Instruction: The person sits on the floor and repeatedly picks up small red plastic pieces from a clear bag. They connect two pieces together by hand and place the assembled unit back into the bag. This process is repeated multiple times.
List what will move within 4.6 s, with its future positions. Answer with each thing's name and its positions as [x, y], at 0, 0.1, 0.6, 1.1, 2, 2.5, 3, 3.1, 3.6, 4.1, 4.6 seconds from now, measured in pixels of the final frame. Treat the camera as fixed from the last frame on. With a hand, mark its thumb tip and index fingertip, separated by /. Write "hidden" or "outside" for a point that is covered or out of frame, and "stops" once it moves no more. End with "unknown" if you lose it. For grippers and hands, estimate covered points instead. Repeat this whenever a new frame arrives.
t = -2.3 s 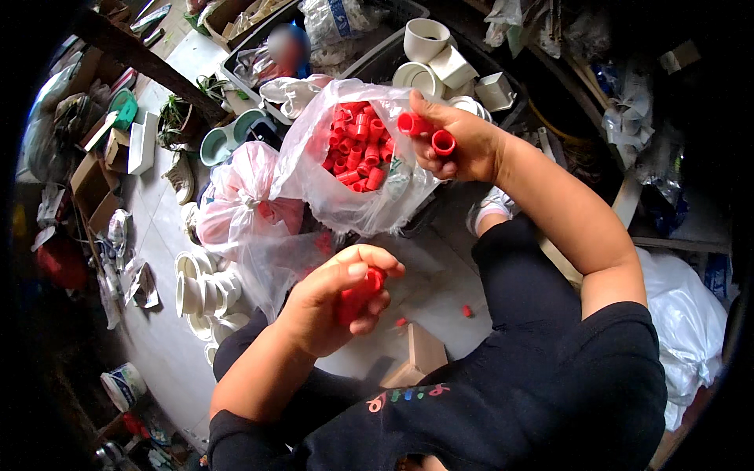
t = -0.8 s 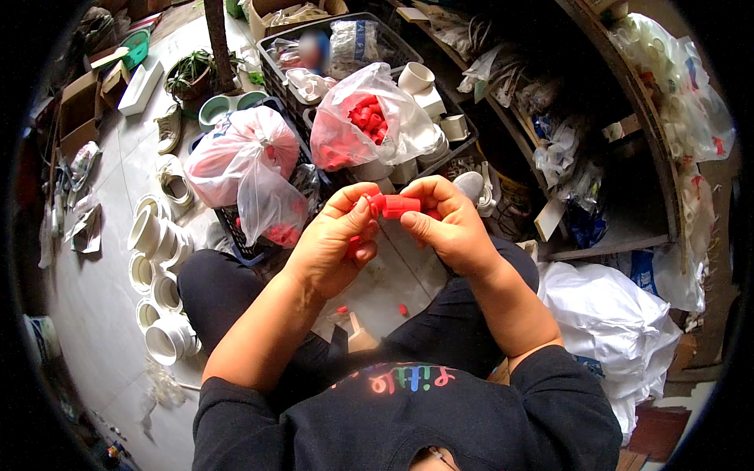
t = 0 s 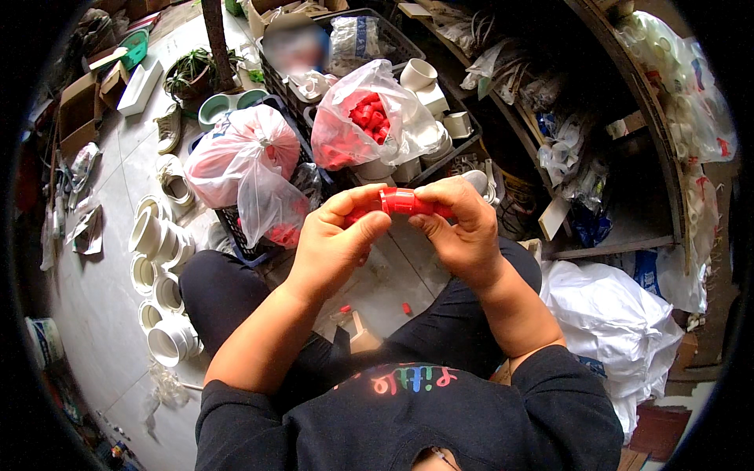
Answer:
red plastic pipe fittings: [406, 203] [403, 206] [403, 218] [410, 219] [397, 211] [403, 201] [394, 200] [393, 199] [394, 193] [399, 195] [401, 201]
red plastic threaded connectors: [363, 212] [363, 212] [366, 220] [366, 221] [352, 218] hidden hidden hidden [346, 208] [343, 213] hidden
left hand: [384, 212]/[386, 194] [387, 216]/[385, 193] [389, 232]/[390, 214] [392, 233]/[391, 207] [386, 223]/[382, 189] [378, 208]/[378, 194] [377, 212]/[375, 205] [376, 210]/[374, 206] [371, 197]/[375, 199] [372, 200]/[371, 190] [373, 201]/[369, 194]
right hand: [415, 220]/[421, 196] [416, 221]/[419, 200] [416, 231]/[418, 214] [411, 236]/[416, 213] [393, 225]/[376, 200] [393, 214]/[394, 181] [392, 213]/[390, 183] [391, 212]/[391, 183] [386, 205]/[387, 178] [399, 190]/[384, 176] [397, 188]/[383, 180]

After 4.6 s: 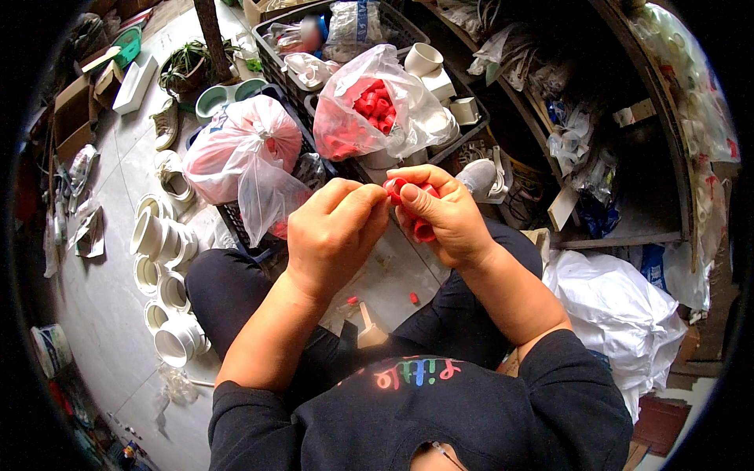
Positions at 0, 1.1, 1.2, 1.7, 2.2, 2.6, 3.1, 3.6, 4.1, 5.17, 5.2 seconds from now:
red plastic pipe fittings: [412, 200] [429, 204] [424, 204] [411, 195] [413, 200] [416, 211] [437, 208] [415, 203] [411, 201] [443, 203] [443, 203]
red plastic threaded connectors: hidden hidden hidden hidden [357, 210] [368, 216] [369, 211] [371, 207] hidden [380, 192] [380, 190]
left hand: [383, 201]/[379, 195] [378, 204]/[373, 199] [377, 202]/[373, 193] [380, 201]/[377, 191] [385, 203]/[377, 202] [401, 211]/[400, 208] [378, 191]/[383, 190] [404, 217]/[398, 181] [395, 216]/[399, 187] [374, 193]/[399, 191] [368, 189]/[399, 192]
right hand: [409, 187]/[392, 177] [435, 175]/[410, 169] [429, 177]/[407, 170] [403, 203]/[400, 176] [401, 208]/[406, 181] [412, 220]/[416, 206] [443, 178]/[426, 173] [418, 191]/[411, 190] [417, 203]/[411, 186] [446, 179]/[426, 173] [445, 179]/[425, 174]

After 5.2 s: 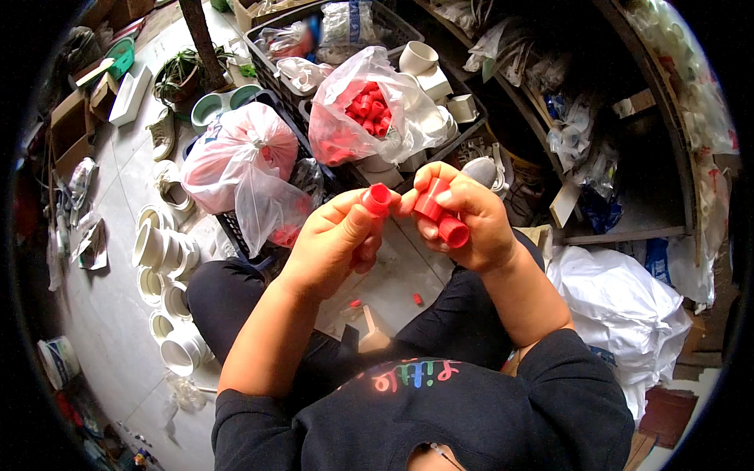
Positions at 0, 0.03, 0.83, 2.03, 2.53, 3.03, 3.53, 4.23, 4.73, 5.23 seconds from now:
red plastic pipe fittings: [439, 212] [440, 212] [447, 205] [406, 205] [403, 214] [406, 216] [417, 214] [417, 225] [410, 218] [407, 215]
red plastic threaded connectors: [375, 203] [374, 201] [358, 218] [350, 221] [352, 223] hidden hidden hidden hidden [360, 223]
left hand: [367, 205]/[395, 200] [361, 201]/[394, 201] [340, 183]/[380, 203] [379, 213]/[379, 211] [383, 217]/[386, 216] [386, 225]/[386, 211] [384, 221]/[386, 209] [380, 239]/[387, 229] [384, 227]/[381, 224] [385, 215]/[379, 215]
right hand: [442, 187]/[421, 181] [441, 187]/[420, 182] [450, 168]/[435, 176] [395, 218]/[402, 194] [394, 226]/[404, 208] [397, 228]/[406, 210] [403, 216]/[408, 215] [401, 224]/[409, 228] [399, 232]/[401, 221] [397, 230]/[404, 208]

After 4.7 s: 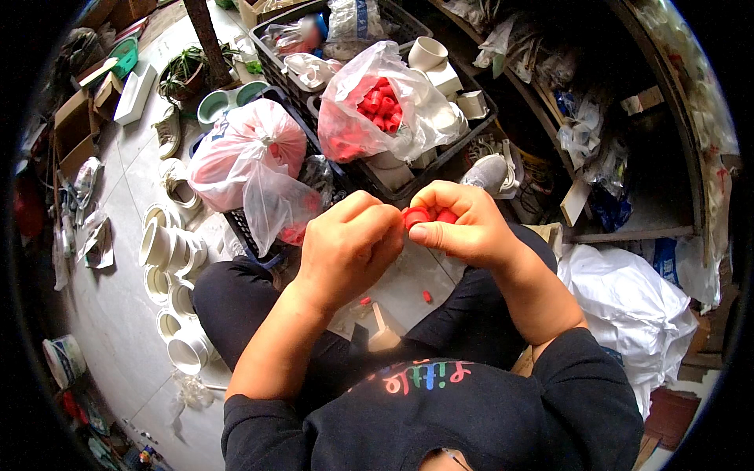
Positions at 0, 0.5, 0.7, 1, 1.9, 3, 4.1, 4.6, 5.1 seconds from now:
red plastic pipe fittings: [424, 218] [421, 215] [421, 213] [404, 272] [425, 211] [422, 215] [416, 224] [432, 220] [427, 228]
red plastic threaded connectors: hidden [372, 223] [369, 220] hidden hidden hidden hidden [340, 211] [355, 226]
left hand: [397, 227]/[394, 224] [398, 215]/[391, 215] [398, 211]/[400, 216] [385, 198]/[389, 201] [389, 227]/[395, 210] [374, 213]/[379, 204] [388, 223]/[384, 216] [371, 198]/[367, 205] [402, 230]/[395, 188]
right hand: [413, 233]/[414, 221] [411, 230]/[418, 207] [410, 228]/[418, 206] [389, 275]/[395, 257] [413, 211]/[411, 206] [417, 226]/[403, 205] [406, 239]/[407, 216] [429, 240]/[414, 199] [428, 195]/[391, 199]

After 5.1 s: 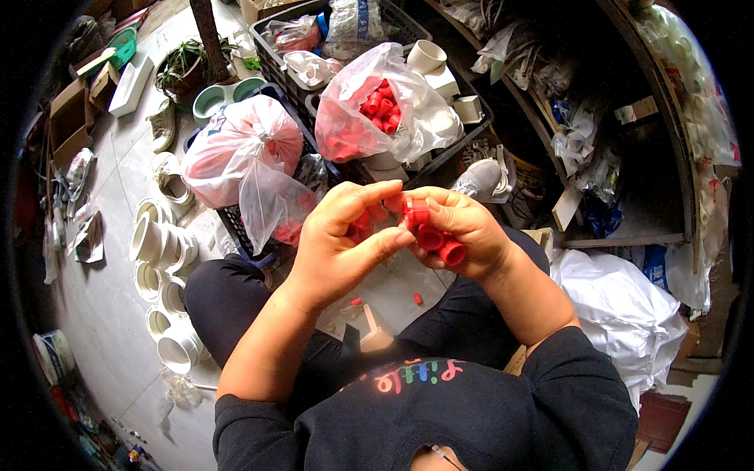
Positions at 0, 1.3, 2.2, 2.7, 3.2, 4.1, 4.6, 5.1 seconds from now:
red plastic pipe fittings: [429, 230] [409, 212] [405, 208] [402, 214] [398, 210] [389, 202] [402, 207] [407, 212]
red plastic threaded connectors: [358, 226] [352, 217] [361, 217] [358, 220] [358, 215] [359, 210] [368, 211] [380, 214]
left hand: [404, 231]/[398, 189] [391, 227]/[381, 200] [384, 227]/[376, 208] [385, 231]/[374, 209] [378, 225]/[371, 204] [376, 216]/[374, 204] [383, 225]/[377, 197] [387, 226]/[384, 196]
right hand: [431, 197]/[393, 200] [422, 200]/[404, 187] [420, 220]/[416, 192] [415, 228]/[411, 199] [412, 224]/[411, 196] [407, 214]/[400, 190] [413, 221]/[409, 193] [418, 196]/[404, 210]

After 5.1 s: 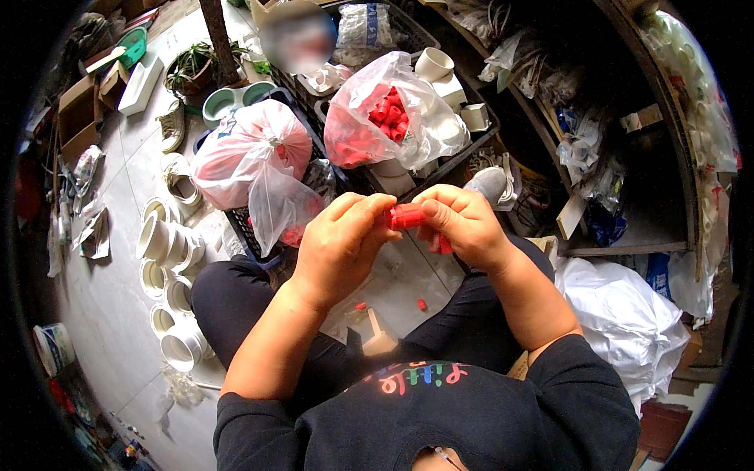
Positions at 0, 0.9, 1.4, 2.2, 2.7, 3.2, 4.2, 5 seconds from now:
red plastic pipe fittings: [412, 218] [411, 220] [417, 216] [416, 211] [414, 217] [406, 219] [416, 214] [426, 238]
left hand: [393, 231]/[391, 202] [397, 234]/[391, 205] [398, 233]/[391, 210] [392, 225]/[392, 205] [399, 231]/[395, 202] [386, 213]/[399, 211] [395, 228]/[393, 200] [395, 235]/[402, 204]
right hand: [424, 203]/[410, 216] [420, 211]/[410, 229] [411, 226]/[415, 204] [419, 220]/[415, 207] [418, 220]/[411, 213] [421, 223]/[411, 206] [413, 227]/[418, 211] [418, 209]/[409, 240]

